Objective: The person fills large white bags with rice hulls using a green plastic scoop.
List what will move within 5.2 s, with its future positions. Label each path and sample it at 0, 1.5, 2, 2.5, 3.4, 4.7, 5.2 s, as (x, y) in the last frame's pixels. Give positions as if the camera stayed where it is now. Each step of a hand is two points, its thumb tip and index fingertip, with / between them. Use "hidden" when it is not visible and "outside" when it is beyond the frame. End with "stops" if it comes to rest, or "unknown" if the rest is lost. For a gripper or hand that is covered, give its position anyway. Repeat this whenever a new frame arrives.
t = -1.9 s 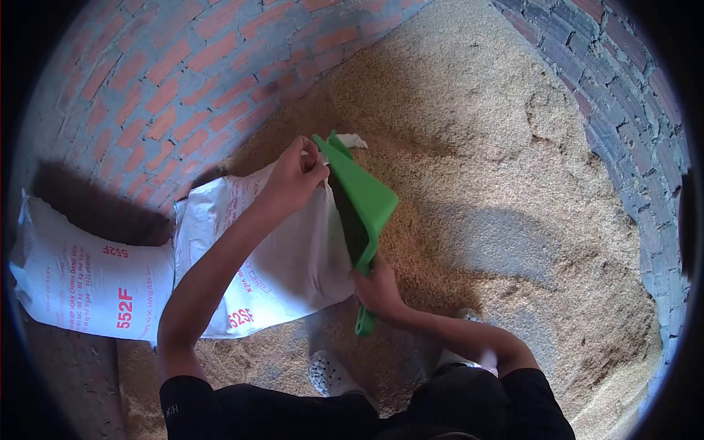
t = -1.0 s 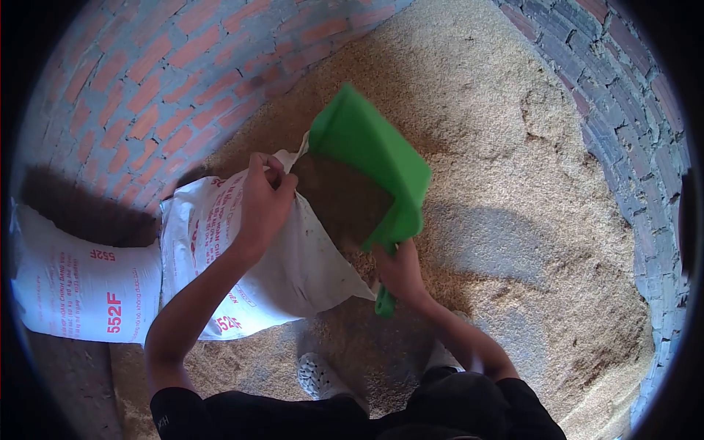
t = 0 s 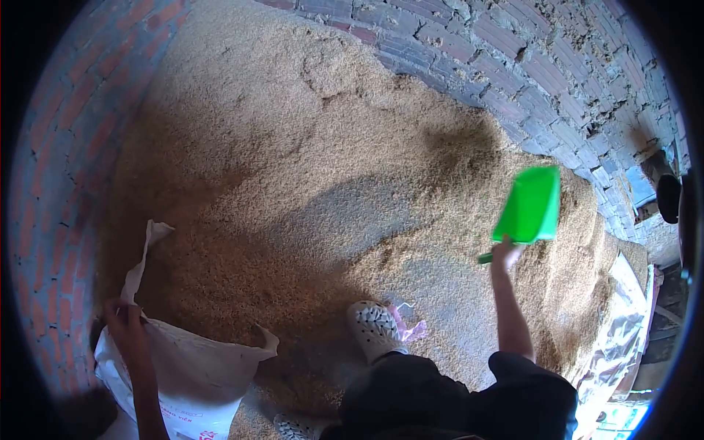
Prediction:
green plastic scoop: (528, 207) (502, 205) (559, 303) (551, 276) (467, 175) (128, 347) (88, 300)
white woven bag with red print: (187, 379) (187, 364) (185, 356) (187, 357) (183, 374) (163, 407) (169, 392)
left hand: (131, 307)/(125, 303) (131, 298)/(127, 294) (134, 299)/(132, 297) (136, 292)/(133, 286) (139, 298)/(131, 290) (82, 349)/(77, 348) (102, 340)/(94, 337)
right hand: (509, 232)/(514, 233) (495, 250)/(498, 250) (539, 305)/(541, 306) (534, 286)/(534, 288) (450, 218)/(453, 218) (170, 382)/(179, 376) (156, 340)/(130, 291)

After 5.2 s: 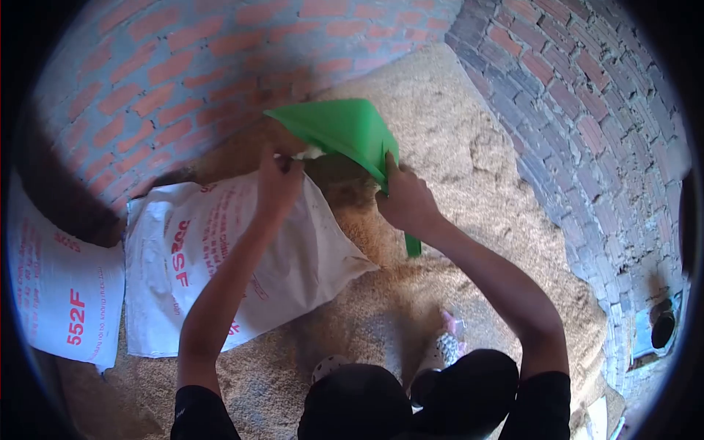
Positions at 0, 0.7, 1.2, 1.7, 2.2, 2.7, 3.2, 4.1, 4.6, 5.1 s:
green plastic scoop: (347, 132) (482, 216) (510, 243) (480, 151) (488, 88) (431, 112) (428, 176) (569, 304) (557, 266) (565, 263)
white woven bag with red print: (242, 264) (270, 254) stops
left hand: (298, 162)/(288, 155) (428, 362)/(444, 362) (416, 350)/(449, 321) (390, 204)/(381, 195) (342, 189)/(339, 187) (336, 191)/(332, 186) (392, 160)/(384, 156) unknown
right hand: (388, 196)/(398, 160) (479, 235)/(482, 236) (497, 258)/(501, 260) (472, 185)/(477, 185) (479, 110)/(498, 103) (446, 141)/(448, 139) (451, 206)/(450, 203) (549, 315)/(551, 320) (542, 283)/(542, 288) (550, 277)/(556, 282)

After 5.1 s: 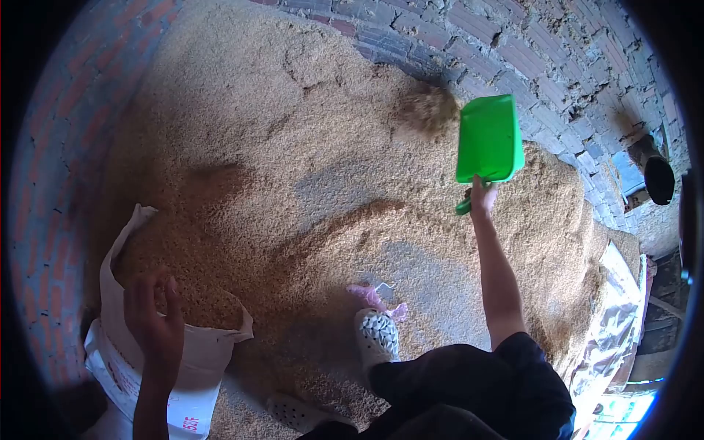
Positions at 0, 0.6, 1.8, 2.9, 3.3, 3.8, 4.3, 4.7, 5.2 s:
green plastic scoop: (489, 141) (497, 129) (450, 114) (410, 29) (420, 16) (393, 47) (405, 57) (421, 63) (487, 132)
left hand: (169, 283)/(163, 276) (159, 281)/(153, 273) (157, 279)/(129, 253) (124, 272)/(100, 244) (119, 274)/(97, 245) (118, 278)/(95, 250) (117, 280)/(93, 253) (118, 276)/(94, 250) (126, 278)/(105, 253)
right hand: (477, 170)/(489, 171) (471, 157)/(477, 162) (438, 161)/(449, 159) (444, 83)/(450, 47) (435, 74)/(458, 42) (428, 90)/(430, 55) (438, 100)/(441, 65) (450, 107)/(454, 74) (469, 174)/(473, 178)

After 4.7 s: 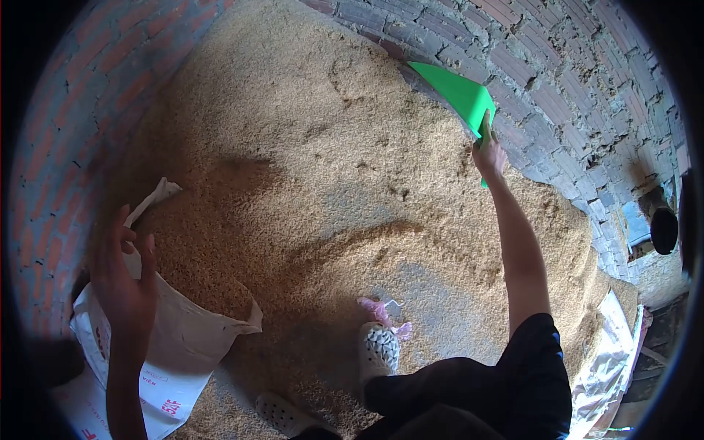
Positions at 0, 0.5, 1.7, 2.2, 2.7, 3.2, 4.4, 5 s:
green plastic scoop: (462, 97) (511, 170) (539, 297) (438, 238) (357, 224) (543, 281) (276, 215) (231, 267)
white woven bag with red print: (171, 352) (171, 352) (171, 352) (171, 352) (171, 352) (171, 352) (171, 352) (135, 345)
left hand: (145, 240)/(125, 207) (153, 245)/(136, 213) (188, 235)/(174, 203) (204, 234)/(187, 196) (177, 248)/(163, 217) (143, 246)/(128, 220) (155, 280)/(138, 257) (155, 286)/(138, 275)
right hand: (481, 143)/(491, 112) (489, 208)/(492, 212) (523, 301)/(527, 308) (430, 282)/(433, 284) (384, 285)/(396, 261) (522, 281)/(533, 296) (254, 302)/(260, 295) (230, 358)/(237, 354)

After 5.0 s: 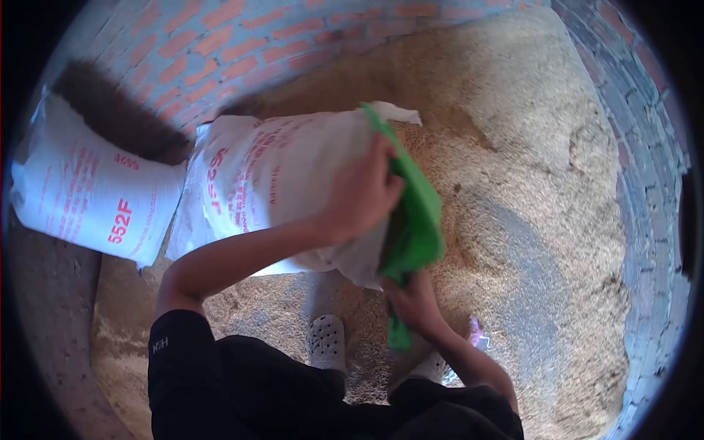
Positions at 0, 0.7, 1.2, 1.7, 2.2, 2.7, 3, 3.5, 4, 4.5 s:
green plastic scoop: (412, 209) (416, 158) (460, 175) (532, 243) (530, 256) stops
white woven bag with red print: (284, 192) (290, 204) (288, 205) (287, 209) (262, 187) (215, 190) (223, 187) (139, 180) (80, 251) hidden
left hand: (392, 174)/(389, 153) (362, 140)/(348, 127) (359, 148)/(364, 135) (321, 134)/(331, 128) (139, 120)/(158, 106) (78, 192)/(86, 177) (77, 180)/(87, 170) unknown
right hand: (386, 278)/(390, 279) (432, 233)/(462, 191) (468, 248)/(496, 213) (527, 267)/(521, 260) (511, 248)/(486, 245) (233, 85)/(253, 137) (268, 98)/(280, 120) unknown

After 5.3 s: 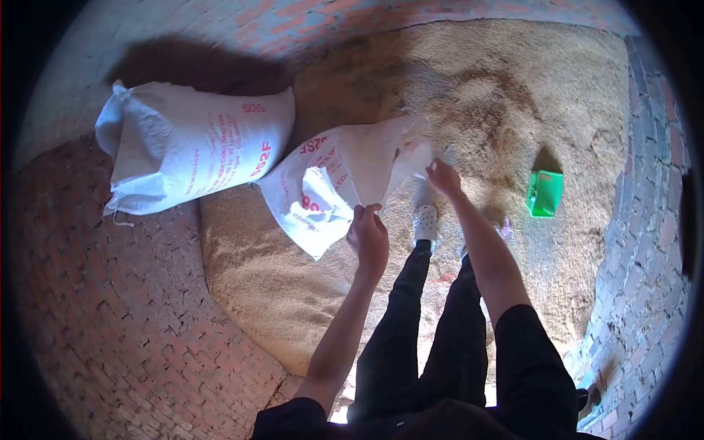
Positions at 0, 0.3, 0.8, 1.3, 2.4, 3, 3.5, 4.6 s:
green plastic scoop: (544, 194) (544, 194) (544, 194) (544, 194) (549, 188) (448, 242) (484, 160) (443, 128)
white woven bag with red print: (336, 181) (362, 178) (390, 165) (403, 176) (418, 163) (413, 149) (425, 131) (400, 137)
left hand: (375, 217)/(377, 209) (404, 185)/(404, 179) (422, 166)/(423, 160) (414, 138)/(408, 130) (408, 128)/(393, 103) (392, 125)/(382, 101) (392, 115)/(385, 88) (424, 120)/(406, 89)
right hand: (428, 167)/(434, 167) (450, 213)/(456, 210) (441, 201)/(451, 177) (470, 195)/(480, 185) (534, 209)/(530, 207) (441, 267)/(440, 264) (485, 167)/(481, 166) (467, 182)/(470, 165)

